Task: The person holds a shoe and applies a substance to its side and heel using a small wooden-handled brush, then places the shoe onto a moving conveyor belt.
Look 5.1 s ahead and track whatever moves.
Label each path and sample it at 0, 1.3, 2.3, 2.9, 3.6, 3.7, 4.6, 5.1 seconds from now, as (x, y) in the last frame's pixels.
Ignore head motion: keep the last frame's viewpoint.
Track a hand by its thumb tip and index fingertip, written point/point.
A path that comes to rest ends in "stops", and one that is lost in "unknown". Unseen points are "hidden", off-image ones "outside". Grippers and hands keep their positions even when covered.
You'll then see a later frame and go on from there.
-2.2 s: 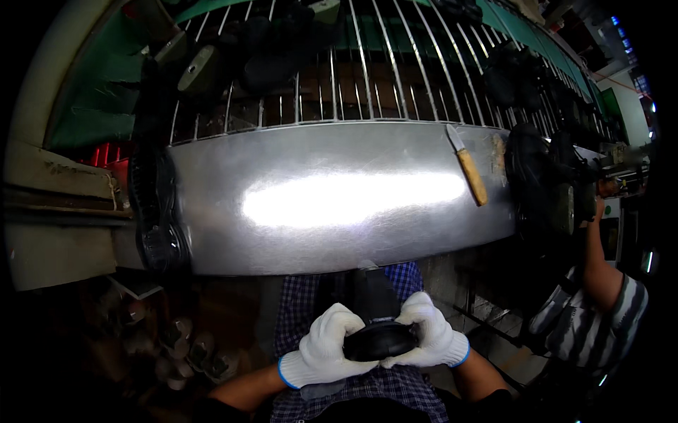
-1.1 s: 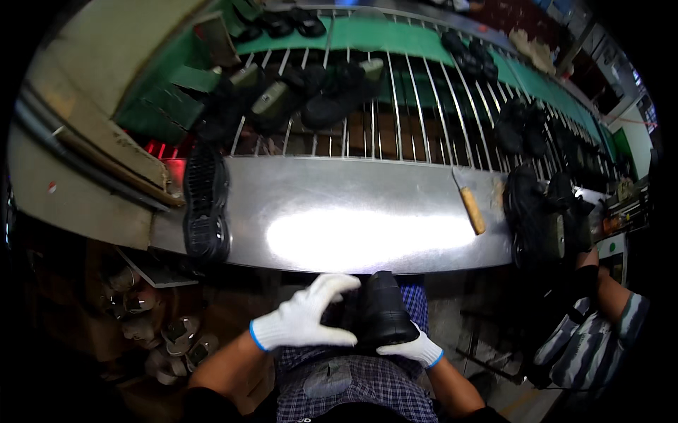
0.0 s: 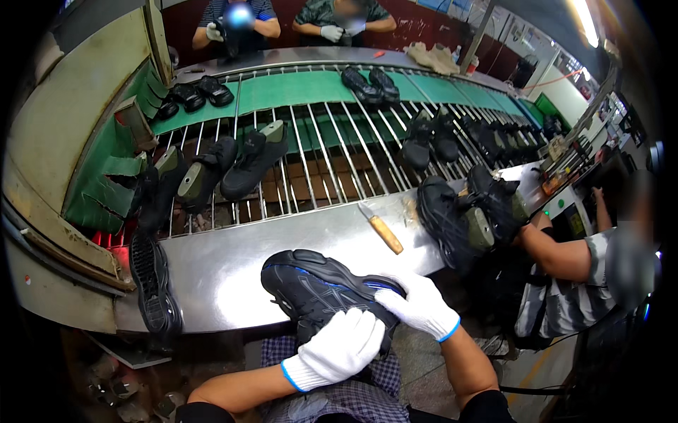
black sneaker with blue accents: (328, 296) (268, 282) (278, 269) (269, 275) (278, 264) (278, 266) (237, 267) (303, 321)
small wooden-handled knife: (381, 228) (300, 321) (273, 302) (273, 317) (304, 293) (301, 288) (388, 226) (388, 226)
left hand: (368, 342)/(380, 320) (271, 329)/(218, 276) (264, 318)/(245, 263) (263, 321)/(215, 282) (288, 287)/(262, 238) (287, 287)/(261, 238) (233, 295)/(189, 273) (333, 361)/(332, 335)
right hand: (378, 296)/(374, 274) (313, 333)/(303, 336) (290, 311)/(290, 292) (268, 312)/(283, 332) (300, 293)/(308, 287) (300, 292)/(309, 288) (291, 280)/(287, 225) (354, 298)/(347, 285)

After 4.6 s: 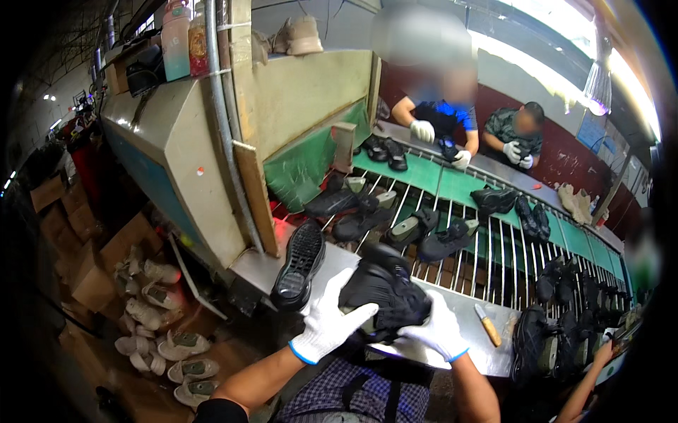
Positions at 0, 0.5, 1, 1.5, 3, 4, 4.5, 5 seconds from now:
black sneaker with blue accents: (383, 296) (402, 356) (373, 362) (418, 336) (427, 325) (414, 326) (378, 362) (370, 383)
small wooden-handled knife: (487, 326) (487, 326) (487, 326) (489, 333) (448, 335) (471, 338) (493, 337) (493, 337)
left hand: (375, 311)/(353, 279) (400, 392)/(421, 371) (365, 401)/(382, 399) (428, 393)/(445, 370) (412, 336)/(425, 301) (375, 334)/(379, 290) (377, 317)/(376, 307) (382, 328)/(387, 327)
right hand: (407, 327)/(428, 289) (442, 359)/(441, 350) (397, 380)/(402, 381) (487, 345)/(491, 328) (433, 346)/(443, 345) (460, 345)/(467, 344) (407, 367)/(413, 355) (397, 360)/(398, 361)

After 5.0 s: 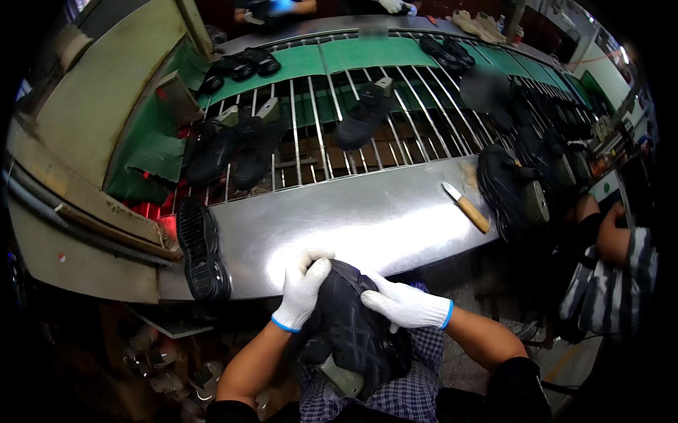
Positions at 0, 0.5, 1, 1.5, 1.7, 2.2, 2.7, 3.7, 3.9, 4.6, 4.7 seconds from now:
black sneaker with blue accents: (352, 328) (350, 322) (448, 133) (428, 103) (428, 103) (428, 103) (428, 103) (428, 103) (428, 103) hidden hidden
black shoe upper on a last: (363, 116) (363, 116) (363, 116) (362, 115) (369, 115) (353, 319) (363, 347) (400, 307) (400, 330) (390, 340) (389, 340)
black rubber shoe sole: (201, 250) (201, 250) (201, 250) (201, 250) (201, 250) (201, 250) (201, 250) (318, 280) (376, 288) (380, 296) (380, 296)
left hand: (324, 263)/(330, 256) (309, 260)/(322, 256) (308, 246)/(302, 232) (320, 279)/(310, 260) (316, 258)/(309, 246) (342, 302)/(357, 275) (383, 340)/(379, 301) (298, 250)/(300, 216) (363, 296)/(366, 263) (376, 346)/(375, 290) (375, 345)/(372, 290)
right hand: (359, 294)/(367, 284) (370, 315)/(364, 299) (471, 130)/(459, 131) (368, 103)/(403, 101) (389, 105)/(401, 96) (382, 271)/(370, 261) (358, 285)/(333, 288) (418, 288)/(384, 295) (417, 312)/(393, 313) (403, 327)/(379, 324) (402, 327)/(378, 323)

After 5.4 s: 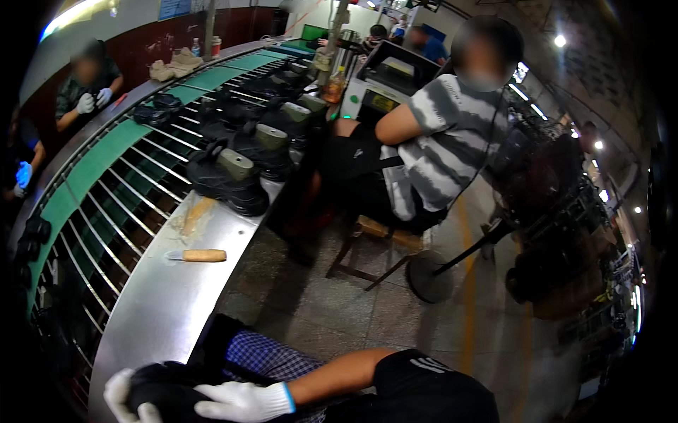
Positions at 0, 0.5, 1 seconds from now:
black shoe upper on a last: (175, 393) outside outside
black rubber shoe sole: (202, 385) (184, 405) (191, 401)
left hand: (152, 399)/(126, 376) (201, 422)/(158, 400) (186, 420)/(157, 395)
right hand: (201, 404)/(201, 388) (185, 395)/(161, 391) (215, 384)/(183, 370)

